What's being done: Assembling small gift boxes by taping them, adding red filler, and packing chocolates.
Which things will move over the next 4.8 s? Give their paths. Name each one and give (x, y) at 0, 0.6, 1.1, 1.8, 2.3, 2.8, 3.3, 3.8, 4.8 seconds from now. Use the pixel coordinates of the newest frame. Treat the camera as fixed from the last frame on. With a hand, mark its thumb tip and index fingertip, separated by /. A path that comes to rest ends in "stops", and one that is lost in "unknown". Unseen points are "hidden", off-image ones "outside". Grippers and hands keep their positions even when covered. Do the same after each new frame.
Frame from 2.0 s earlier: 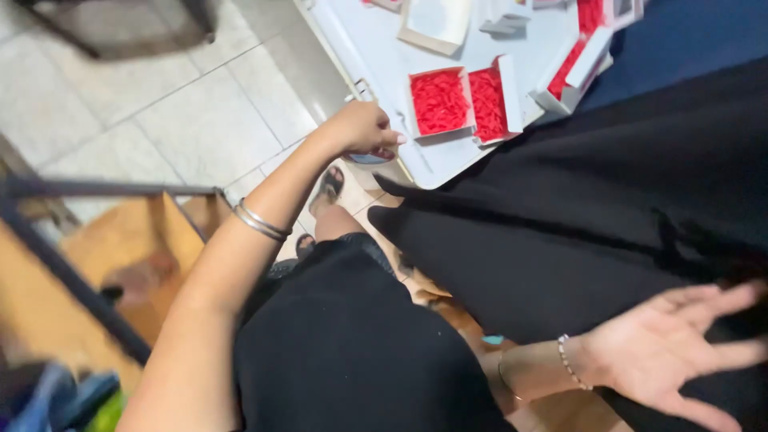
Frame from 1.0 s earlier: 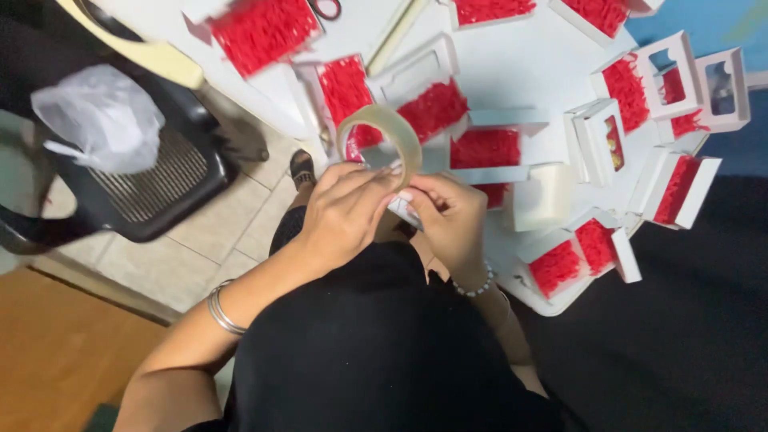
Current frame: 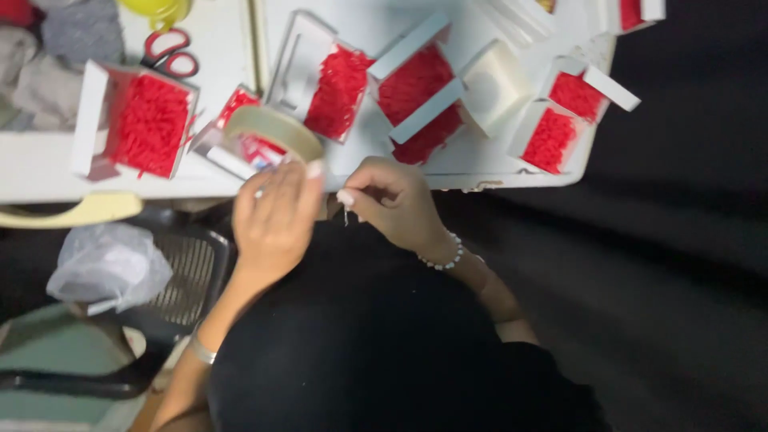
roll of clear tape: (274, 139) (204, 220) outside outside outside outside outside outside (30, 325)
black and red scissors: (166, 56) (166, 56) (178, 62) (184, 34) (182, 24) (123, 238) (152, 237) (220, 219) (120, 203)
left hand: (310, 182)/(305, 168) (223, 225)/(225, 212) (21, 274)/(26, 261) outside outside outside outside outside outside
right hand: (333, 197)/(335, 203) (218, 142)/(230, 152) (139, 81)/(127, 75) (172, 40)/(162, 33) (116, 78)/(125, 66) (34, 337)/(123, 303) (98, 322)/(154, 293) (153, 330)/(204, 294) (68, 304)/(79, 291)

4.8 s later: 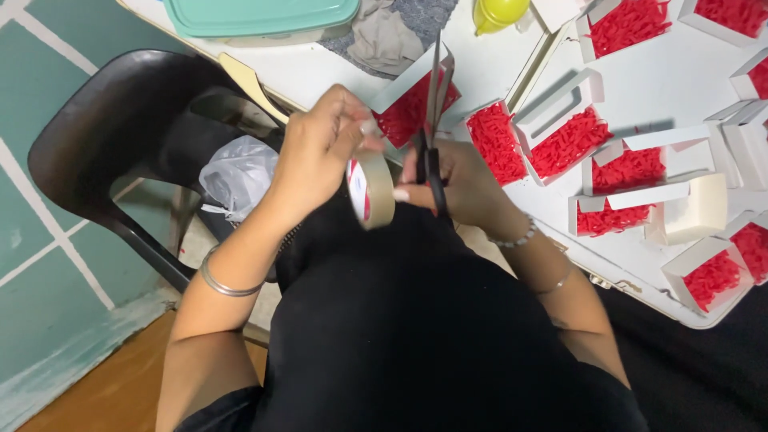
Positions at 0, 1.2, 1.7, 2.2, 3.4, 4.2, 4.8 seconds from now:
roll of clear tape: (371, 188) (383, 243) (389, 241) (384, 250) (463, 159) (439, 144) (434, 151)
black and red scissors: (431, 138) (463, 212) (475, 211) (474, 209) (589, 143) (517, 156) (481, 208)
left hand: (359, 124)/(362, 125) (394, 172)/(386, 168) (398, 171)/(388, 165) (394, 170)/(386, 172) (350, 80)/(345, 88) (408, 142)/(407, 124) (429, 141)/(426, 142)
right hand: (394, 189)/(413, 184) (522, 256)/(557, 215) (531, 259)/(581, 215) (566, 209)/(583, 215) (479, 186)/(509, 166) (433, 188)/(454, 166) (426, 201)/(451, 191)

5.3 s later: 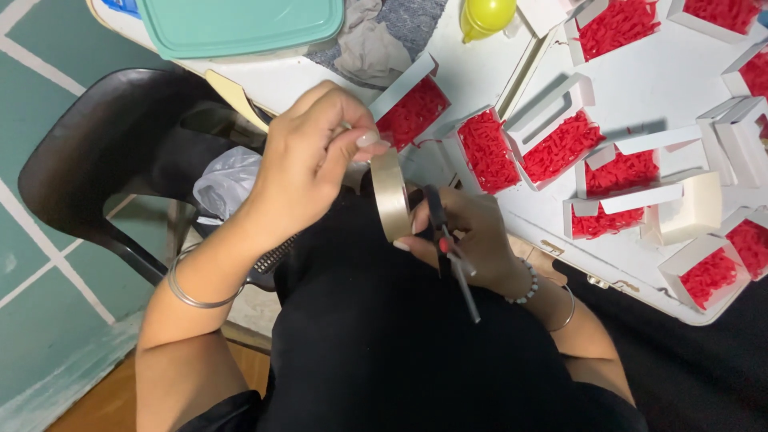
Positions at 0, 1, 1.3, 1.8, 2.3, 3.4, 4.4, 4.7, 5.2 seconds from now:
roll of clear tape: (391, 196) (428, 284) (429, 297) (425, 292) (427, 290) (427, 280) (429, 243) (506, 96) (465, 72)
black and red scissors: (444, 242) (576, 266) (522, 272) (507, 265) (504, 260) (514, 188) (497, 255) (543, 76) (474, 51)
left hand: (357, 125)/(360, 140) (423, 218)/(413, 228) (429, 233)/(420, 239) (419, 229)/(412, 236) (419, 224)/(412, 228) (386, 204)/(389, 210) (363, 174)/(364, 182) (329, 132)/(333, 131) (321, 118)/(344, 132)
right hand: (400, 243)/(418, 229) (590, 331)/(648, 286) (556, 325)/(616, 285) (545, 311)/(603, 275) (540, 317)/(595, 274) (440, 256)/(424, 228) (458, 211)/(471, 219) (551, 83)/(558, 87) (499, 76)/(500, 50)

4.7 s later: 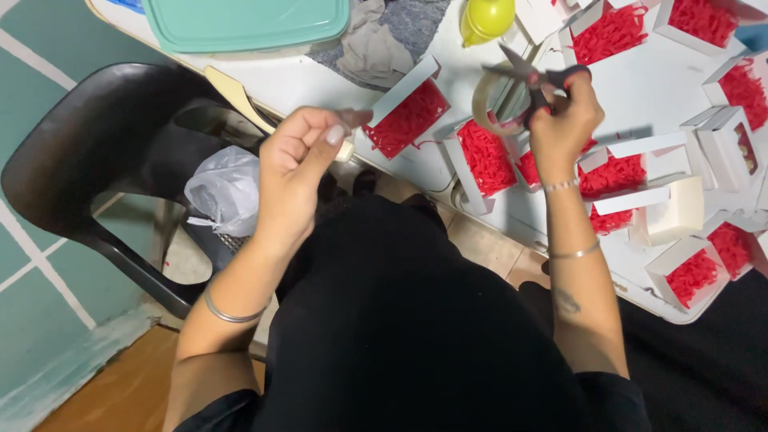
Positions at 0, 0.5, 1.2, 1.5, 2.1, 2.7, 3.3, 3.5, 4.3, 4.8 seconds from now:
roll of clear tape: (502, 101) (459, 77) stops
black and red scissors: (538, 82) (470, 57) (504, 176) (522, 225) (545, 231) (552, 230) (551, 229) (554, 233) (544, 237) (539, 246)
small piece of clear tape: (358, 119) (352, 106) (409, 92) (494, 119) (589, 163) (578, 170) (551, 172) (544, 172) (539, 187) (548, 209)
left hand: (335, 128)/(339, 128) (333, 112)/(354, 128) (378, 91)/(404, 120) (476, 121)/(484, 152) (576, 167)/(564, 195) (571, 178)/(564, 200) (542, 177)/(544, 201) (529, 179)/(540, 204) (525, 191)/(535, 218) (537, 207)/(546, 230)
right hand: (545, 89)/(552, 93) (493, 82)/(494, 57) (500, 135)/(481, 173) (542, 276)/(534, 255) (544, 280)/(554, 269) (552, 279)/(567, 275) (552, 279)/(576, 280) (552, 278)/(589, 284) (542, 284)/(584, 292) (538, 296)/(578, 305)

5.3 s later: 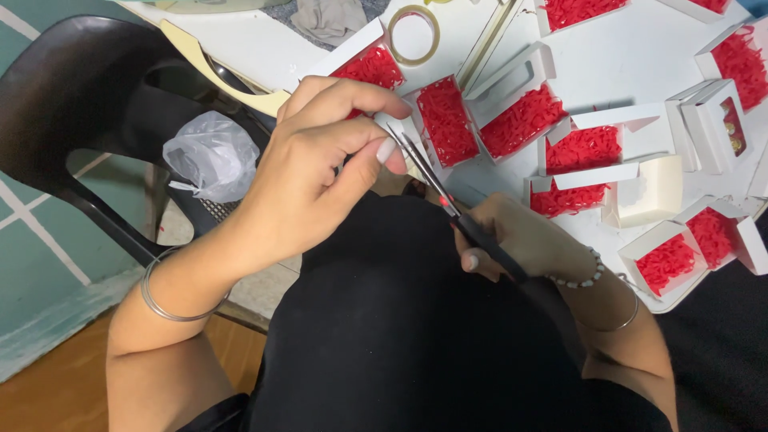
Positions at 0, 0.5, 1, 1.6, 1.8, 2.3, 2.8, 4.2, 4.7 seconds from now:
black and red scissors: (451, 209) (441, 201) (439, 199) (441, 176) (451, 167) (441, 151) (413, 118) outside outside
small piece of clear tape: (397, 142) (401, 160) (399, 160) (373, 147) (349, 135) (351, 132) (320, 95) (127, 23) outside
left hand: (381, 139)/(401, 169) (391, 147)/(402, 178) (390, 144)/(403, 171) (367, 138)/(382, 163) (340, 126)/(359, 142) (341, 127)/(359, 95) (310, 84)/(335, 70) (114, 20)/(123, 21) outside
right hand: (454, 264)/(480, 269) (442, 256)/(471, 264) (436, 248)/(471, 261) (432, 229)/(478, 220) (439, 210)/(490, 202) (477, 175)/(495, 181) (444, 152)/(452, 138) outside outside

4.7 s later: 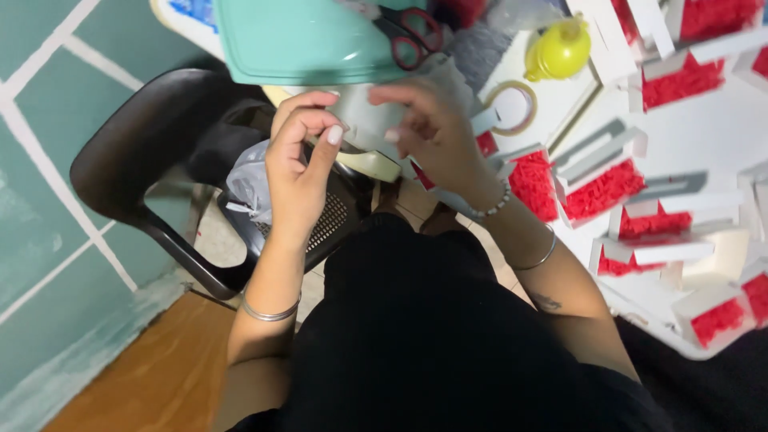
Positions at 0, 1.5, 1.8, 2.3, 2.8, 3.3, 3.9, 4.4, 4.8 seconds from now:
white window box of gold chocolates: outside outside outside outside (759, 206) (756, 205) outside outside outside
small piece of clear tape: (340, 127) outside outside outside outside outside outside outside outside
left hand: (336, 126)/(342, 128) outside outside outside (745, 197)/outside (743, 209)/(754, 175) outside outside outside
right hand: (387, 115)/(382, 93) outside outside outside outside outside outside outside outside

